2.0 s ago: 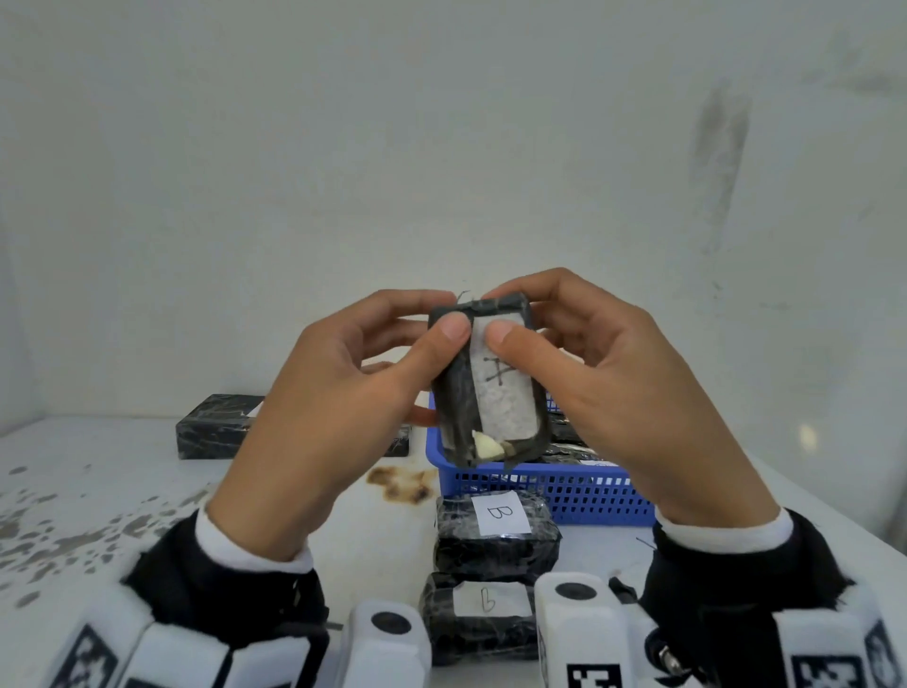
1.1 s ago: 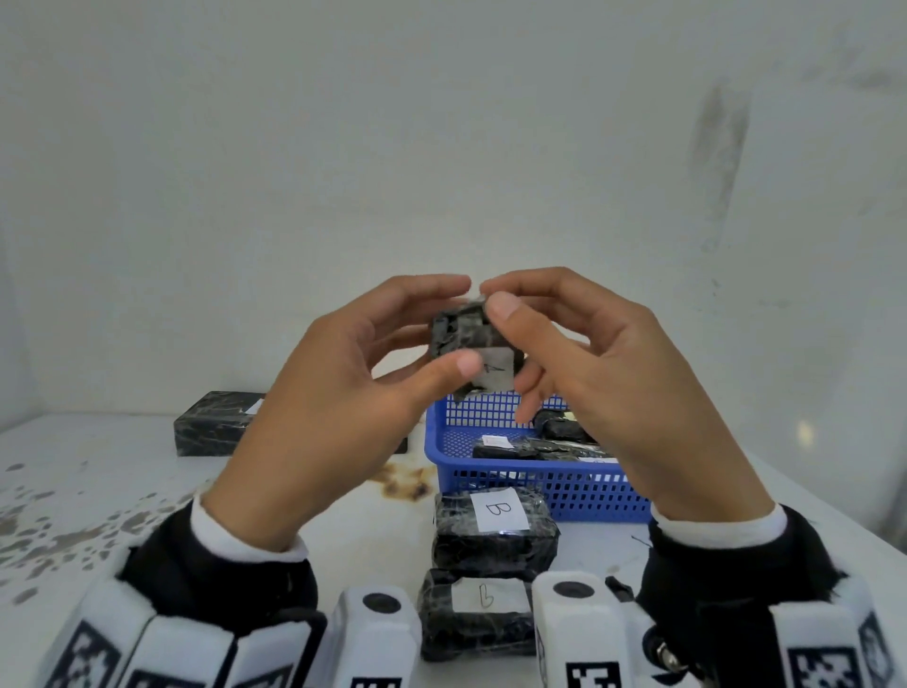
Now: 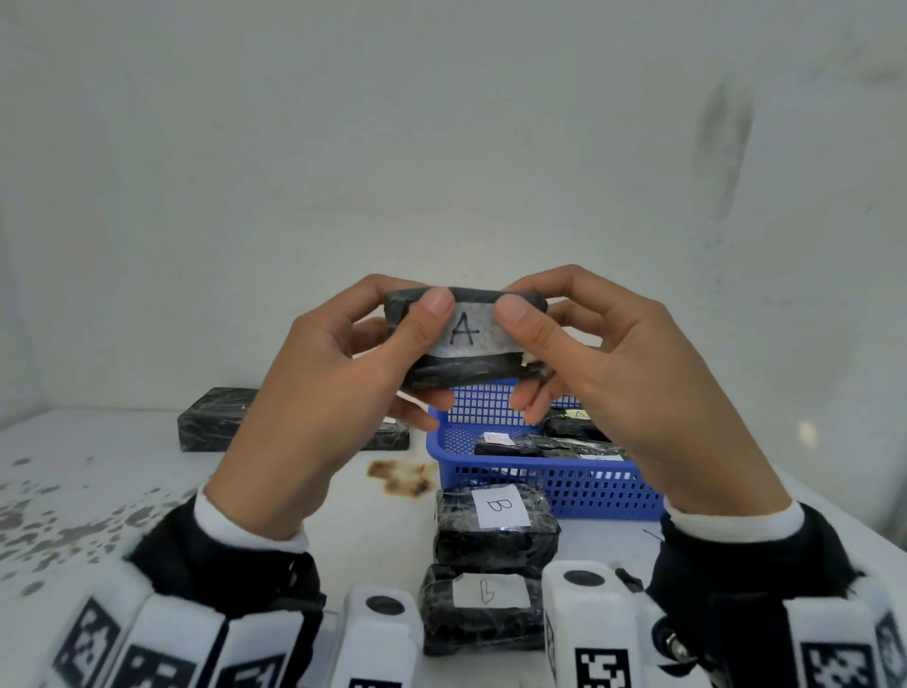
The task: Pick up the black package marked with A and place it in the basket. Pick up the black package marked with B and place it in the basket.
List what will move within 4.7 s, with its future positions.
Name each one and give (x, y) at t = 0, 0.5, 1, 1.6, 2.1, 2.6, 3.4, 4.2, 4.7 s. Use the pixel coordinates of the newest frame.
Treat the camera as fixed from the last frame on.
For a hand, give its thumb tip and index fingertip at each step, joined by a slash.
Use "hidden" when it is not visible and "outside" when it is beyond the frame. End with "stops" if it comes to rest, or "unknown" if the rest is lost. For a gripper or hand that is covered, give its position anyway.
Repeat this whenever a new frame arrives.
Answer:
small black package marked A: (466, 336) (558, 354) (528, 396) (508, 410) (512, 418) stops
square black package marked B: hidden hidden hidden hidden hidden outside outside (367, 616) (468, 348)
left hand: (446, 300)/(459, 308) (456, 346)/(460, 343) (442, 393)/(423, 385) (438, 424)/(436, 397) (441, 424)/(432, 389) (453, 411)/(428, 357) (281, 444)/(294, 437) (307, 484)/(343, 454) (462, 362)/(444, 297)
right hand: (509, 313)/(496, 312) (575, 341)/(581, 346) (542, 383)/(533, 383) (521, 405)/(528, 399) (528, 411)/(524, 406) (504, 344)/(516, 359) outside/(277, 680) outside/(330, 600) (517, 311)/(443, 335)

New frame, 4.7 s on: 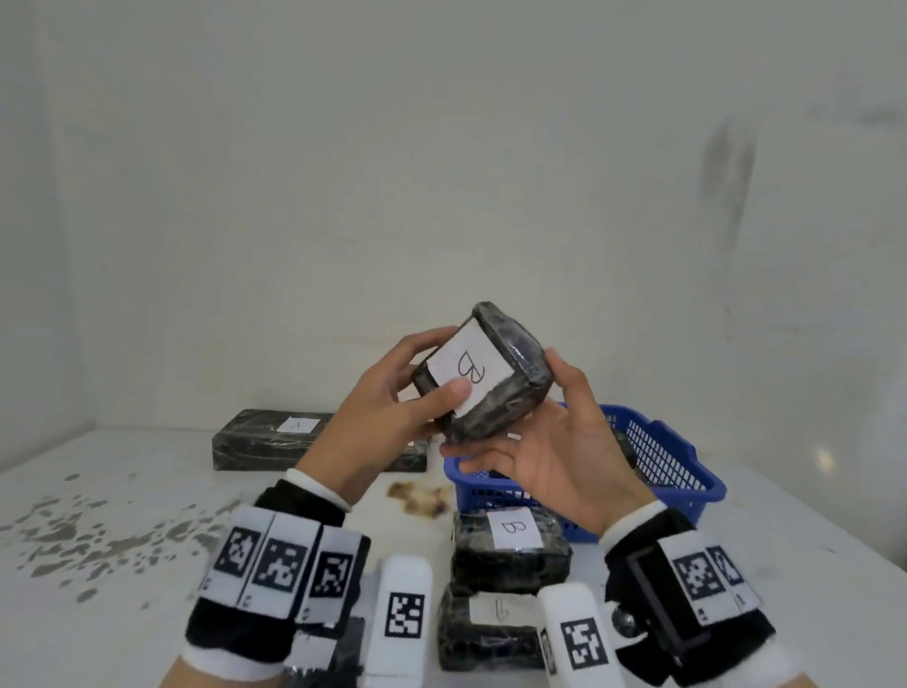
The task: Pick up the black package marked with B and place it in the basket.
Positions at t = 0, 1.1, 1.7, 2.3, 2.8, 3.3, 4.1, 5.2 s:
square black package marked B: (483, 372) (477, 330) (488, 321) (487, 338) (491, 352) (500, 322) (491, 355) (482, 342)
left hand: (479, 394)/(463, 335) (497, 385)/(433, 264) (490, 373)/(459, 284) (468, 342)/(460, 310) (474, 329)/(465, 324) (490, 354)/(479, 329) (502, 347)/(473, 335) (471, 360)/(470, 320)
right hand: (528, 349)/(461, 368) (512, 379)/(532, 282) (510, 378)/(533, 290) (531, 342)/(526, 304) (529, 330)/(529, 308) (509, 344)/(512, 329) (525, 358)/(516, 348) (513, 353)/(516, 308)

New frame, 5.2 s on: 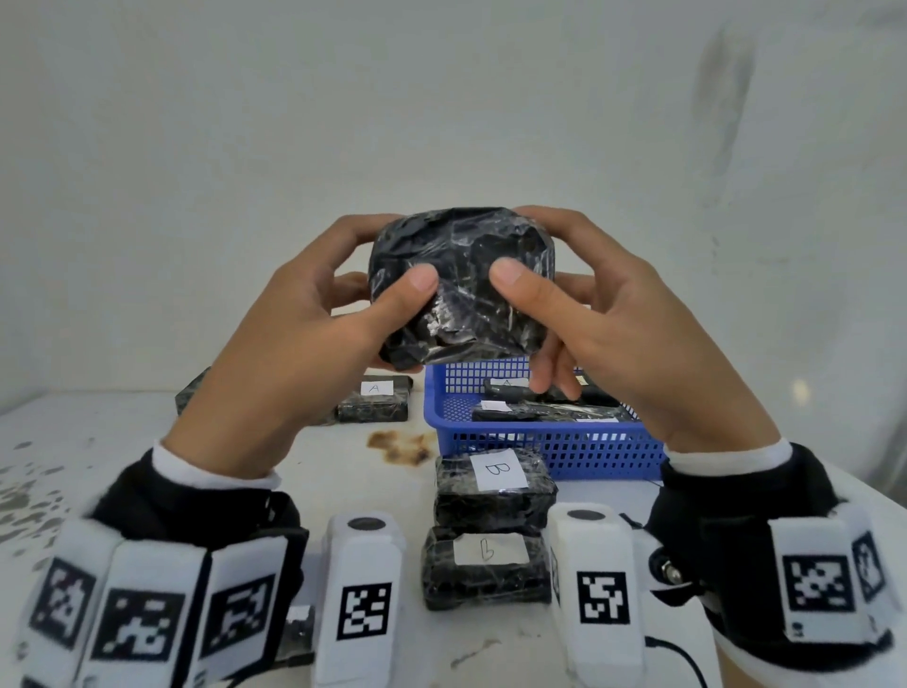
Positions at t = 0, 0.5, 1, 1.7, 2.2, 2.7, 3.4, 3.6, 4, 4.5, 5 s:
square black package marked B: (462, 287) (471, 298) (474, 300) (467, 286) (473, 296) (462, 276) (462, 303) (465, 311) (480, 300) (464, 305) (462, 287)
left hand: (440, 274)/(439, 233) (457, 269)/(443, 240) (438, 245)/(449, 257) (441, 267)/(452, 263) (463, 265)/(467, 267) (464, 278)/(427, 190) (454, 273)/(441, 247) (441, 262)/(442, 263) (455, 270)/(426, 249) (448, 281)/(425, 242) (459, 298)/(439, 220)
right hand: (490, 268)/(493, 218) (501, 264)/(503, 232) (507, 256)/(505, 213) (494, 277)/(488, 240) (497, 272)/(495, 263) (489, 288)/(516, 192) (482, 289)/(488, 233) (490, 274)/(490, 245) (513, 269)/(525, 268) (490, 277)/(475, 271) (496, 278)/(482, 227)

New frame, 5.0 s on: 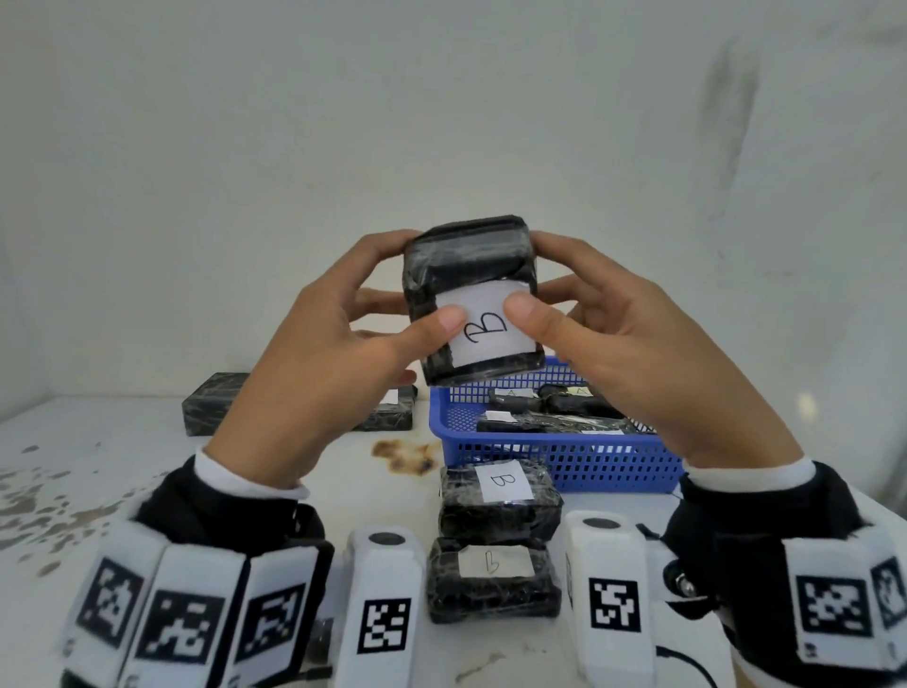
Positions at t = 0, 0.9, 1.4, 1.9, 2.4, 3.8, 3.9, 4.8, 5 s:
square black package marked B: (473, 301) (479, 310) (483, 306) (483, 296) (477, 289) (483, 335) (486, 338) (489, 289) (493, 291)
left hand: (470, 311)/(452, 234) (465, 278)/(471, 276) (485, 267)/(479, 268) (471, 284)/(428, 243) (471, 284)/(439, 233) (475, 290)/(458, 263) (478, 292)/(461, 261) (507, 287)/(462, 239) (507, 276)/(468, 243)
right hand: (507, 292)/(493, 241) (507, 311)/(494, 278) (503, 300)/(498, 279) (495, 296)/(512, 209) (495, 291)/(510, 208) (500, 286)/(497, 246) (501, 288)/(501, 252) (509, 300)/(501, 264) (508, 296)/(504, 263)

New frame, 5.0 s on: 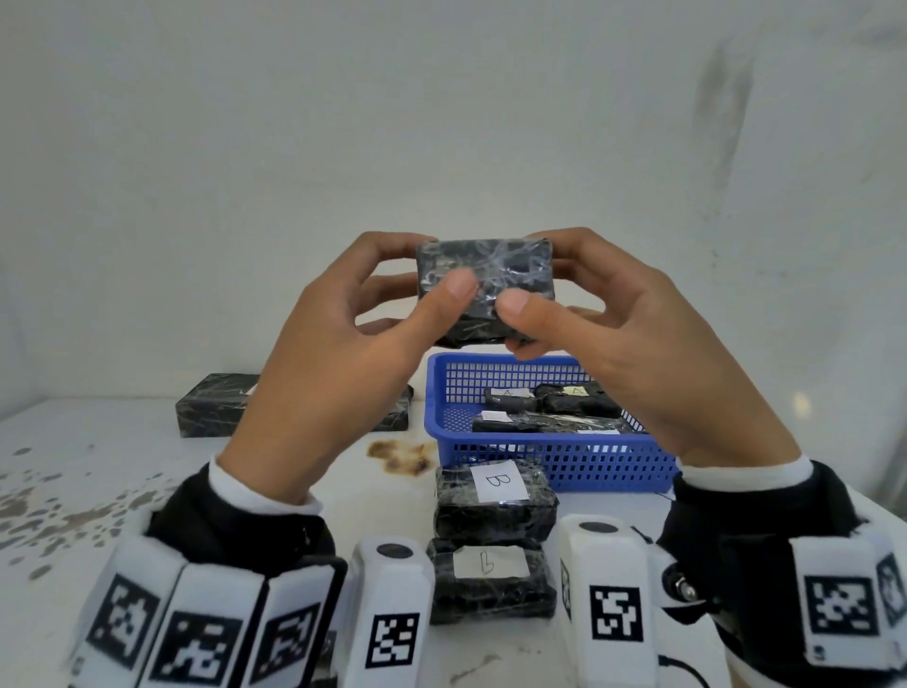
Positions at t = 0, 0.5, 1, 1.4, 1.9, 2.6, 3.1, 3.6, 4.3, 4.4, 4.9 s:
square black package marked B: (485, 291) (480, 306) (468, 277) (466, 284) (457, 315) (462, 310) (453, 313) (467, 278) (473, 292) (472, 295) (473, 309)
left hand: (497, 275)/(459, 243) (446, 260)/(433, 290) (442, 276)/(390, 207) (452, 276)/(428, 210) (445, 262)/(439, 236) (441, 239)/(465, 249) (444, 271)/(450, 288) (439, 281)/(429, 233) (468, 315)/(437, 195) (464, 305)/(449, 220) (457, 278)/(448, 258)
right hand: (499, 295)/(496, 262) (510, 279)/(491, 279) (500, 302)/(510, 211) (488, 304)/(505, 209) (486, 274)/(484, 228) (498, 267)/(493, 248) (481, 285)/(480, 279) (548, 226)/(526, 174) (479, 335)/(495, 232) (489, 316)/(495, 234) (499, 292)/(495, 258)

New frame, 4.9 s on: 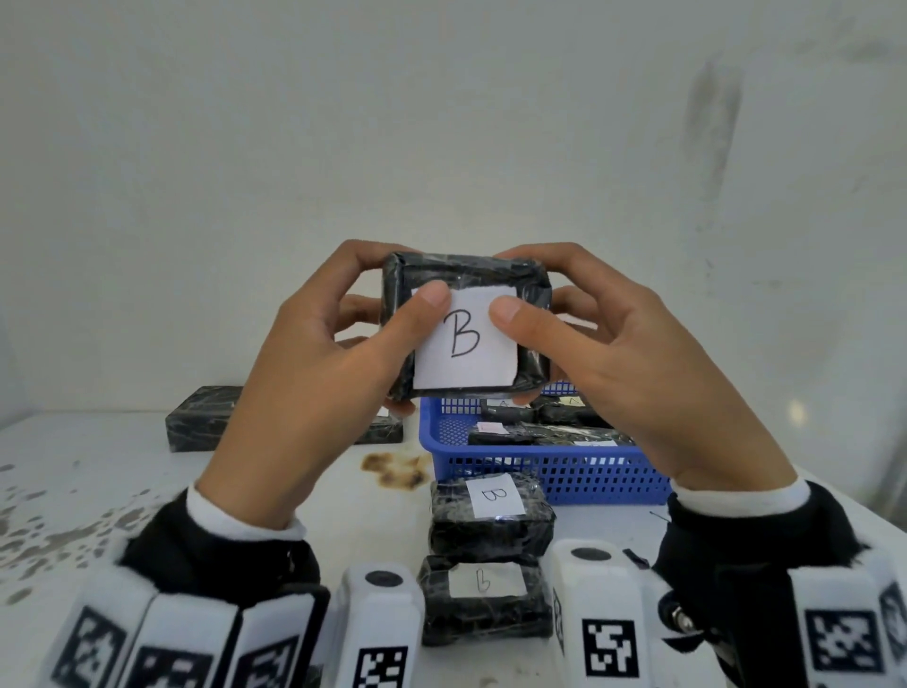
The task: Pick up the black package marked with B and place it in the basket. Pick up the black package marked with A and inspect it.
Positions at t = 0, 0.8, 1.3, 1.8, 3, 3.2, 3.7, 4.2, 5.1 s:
square black package marked B: (466, 323) (488, 372) (465, 404) (472, 412) (459, 412) stops
long rounded black package marked A: hidden (281, 634) (281, 634) (281, 634) (281, 634) (281, 634) (281, 634) (358, 420) (479, 278)
left hand: (450, 293)/(441, 272) (416, 353)/(401, 352) (435, 390)/(428, 385) (432, 389)/(424, 383) (424, 369)/(402, 386) (357, 362)/(362, 395) (230, 487)/(240, 494) (296, 382)/(308, 383) (430, 294)/(402, 231)
right hand: (493, 306)/(489, 271) (498, 357)/(505, 359) (479, 394)/(478, 398) (477, 405)/(484, 400) (509, 318)/(514, 322) (480, 364)/(480, 373) outside/(314, 596) (413, 474)/(387, 380) (551, 298)/(548, 219)

